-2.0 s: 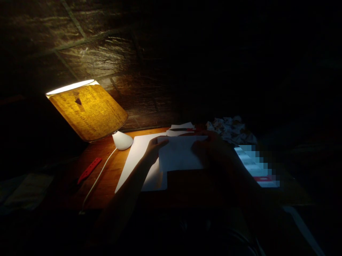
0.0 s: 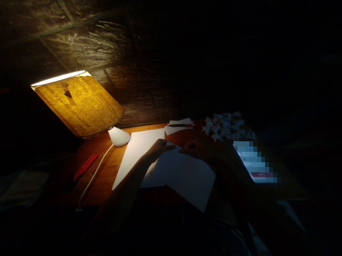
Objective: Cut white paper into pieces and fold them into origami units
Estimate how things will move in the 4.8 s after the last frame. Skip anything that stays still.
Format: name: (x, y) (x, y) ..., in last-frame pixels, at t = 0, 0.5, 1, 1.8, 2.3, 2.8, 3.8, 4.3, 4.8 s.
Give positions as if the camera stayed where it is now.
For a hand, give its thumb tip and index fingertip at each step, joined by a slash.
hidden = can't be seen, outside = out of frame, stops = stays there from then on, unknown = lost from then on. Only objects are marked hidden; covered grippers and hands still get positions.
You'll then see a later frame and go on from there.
white paper sheet: (186, 177) (186, 180) (187, 181) (185, 173) (182, 173) (170, 161) (162, 161) (165, 163) (165, 163)
left hand: (178, 147)/(171, 151) (179, 151)/(175, 151) (179, 149)/(173, 151) (169, 135)/(165, 140) (174, 146)/(171, 147) (160, 137)/(159, 140) (157, 134)/(153, 136) (163, 138)/(164, 133) (159, 137)/(163, 135)
right hand: (178, 152)/(187, 155) (178, 154)/(184, 158) (179, 153)/(183, 156) (180, 149)/(186, 152) (178, 150)/(185, 153) (185, 147)/(188, 150) (183, 163)/(189, 164) (188, 136)/(189, 135) (190, 128)/(192, 125)

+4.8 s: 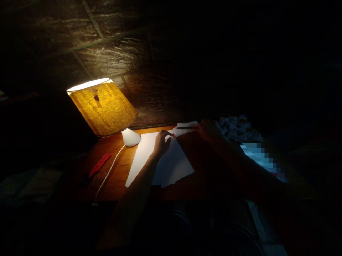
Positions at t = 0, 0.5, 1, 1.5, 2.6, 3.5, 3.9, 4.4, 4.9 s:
red-handled knife: (192, 128) (198, 128) (209, 180) hidden hidden hidden hidden (197, 171) (196, 167)
left hand: (169, 138)/(172, 136) (172, 141)/(175, 141) (183, 165)/(191, 156) (183, 163)/(191, 158) (184, 164)/(189, 161) (183, 164)/(189, 160) (184, 165)/(189, 158) (182, 164)/(186, 157) (183, 165)/(186, 158)
right hand: (198, 130)/(199, 127) (203, 130)/(203, 128) (236, 195)/(229, 187) (233, 202)/(226, 194) (209, 188)/(206, 184) (205, 180)/(202, 178) (208, 182)/(206, 178) (201, 174)/(200, 173) (202, 172)/(200, 170)

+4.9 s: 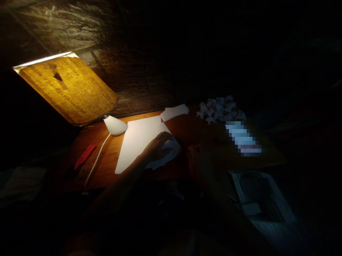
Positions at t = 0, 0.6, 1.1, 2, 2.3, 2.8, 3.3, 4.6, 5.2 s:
white paper sheet: (165, 151) (165, 152) (164, 148) (164, 148) (165, 148) (168, 148) (174, 149) stops
red-handled knife: (184, 148) (185, 151) (184, 150) (183, 147) (184, 146) (192, 146) (204, 150) (209, 155) (209, 156)
left hand: (171, 148)/(174, 141) (172, 148)/(174, 141) (169, 144)/(171, 135) (169, 145)/(172, 134) (170, 145)/(172, 135) (173, 154)/(173, 134) (177, 160)/(180, 138) (181, 169)/(187, 153) (178, 160)/(187, 153)
right hand: (189, 152)/(188, 151) (191, 154)/(190, 153) (186, 152)/(186, 151) (184, 148)/(184, 146) (187, 147)/(188, 147) (195, 150)/(195, 150) (208, 156)/(207, 155) (214, 160)/(213, 160) (215, 161)/(213, 161)

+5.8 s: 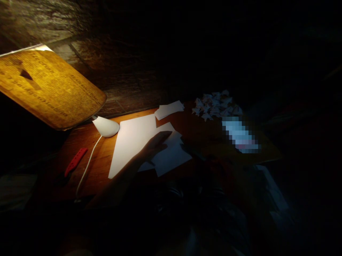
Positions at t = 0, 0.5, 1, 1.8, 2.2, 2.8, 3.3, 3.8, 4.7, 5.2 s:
red-handled knife: (202, 156) (193, 146) (191, 144) (188, 143) (185, 138) (185, 137) (185, 134) (184, 133) (191, 132) (189, 122)
left hand: (168, 145)/(172, 133) (163, 141)/(168, 136) (170, 145)/(170, 130) (170, 145)/(170, 129) (170, 145)/(170, 129) (170, 146)/(170, 129) (171, 146)/(170, 129) (171, 145)/(169, 129) (160, 138)/(159, 127) (157, 137)/(156, 130)
right hand: (212, 164)/(209, 163) (193, 149)/(190, 147) (188, 146)/(189, 146) (187, 145)/(187, 144) (186, 142)/(184, 141) (183, 139)/(185, 140) (182, 136)/(185, 137) (181, 136)/(185, 137) (192, 133)/(191, 134) (193, 131)/(189, 131)

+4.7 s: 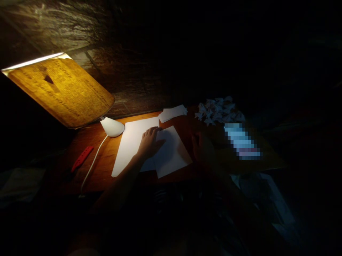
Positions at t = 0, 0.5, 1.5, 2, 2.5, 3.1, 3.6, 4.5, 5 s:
red-handled knife: (193, 136) (191, 126) (179, 112) stops
left hand: (163, 140)/(162, 129) (160, 139)/(159, 132) (156, 126)/(155, 129) (156, 124)/(155, 129) (156, 126)/(156, 129) (161, 130)/(162, 130) (169, 136)/(163, 131) (168, 133)/(159, 133) (167, 133)/(159, 132)
right hand: (194, 137)/(193, 138) (195, 135)/(192, 135) (184, 112)/(181, 110) (174, 122)/(172, 115) (175, 126)/(171, 123) (177, 128)/(172, 124) (177, 125)/(174, 123) (178, 126)/(174, 123) (167, 137)/(168, 129)

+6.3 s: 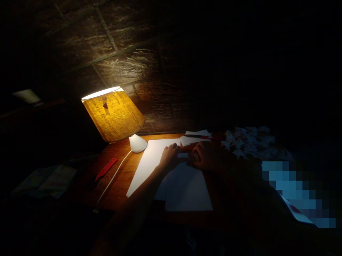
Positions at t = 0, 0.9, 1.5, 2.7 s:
white paper sheet: (188, 183) (193, 178) (190, 170) (205, 139)
left hand: (188, 158)/(181, 154) (185, 150)/(182, 150) (180, 143)/(175, 145) (165, 132)/(172, 138)
right hand: (189, 163)/(195, 155) (194, 147)/(196, 150) (197, 142)/(200, 146) (211, 134)/(215, 141)

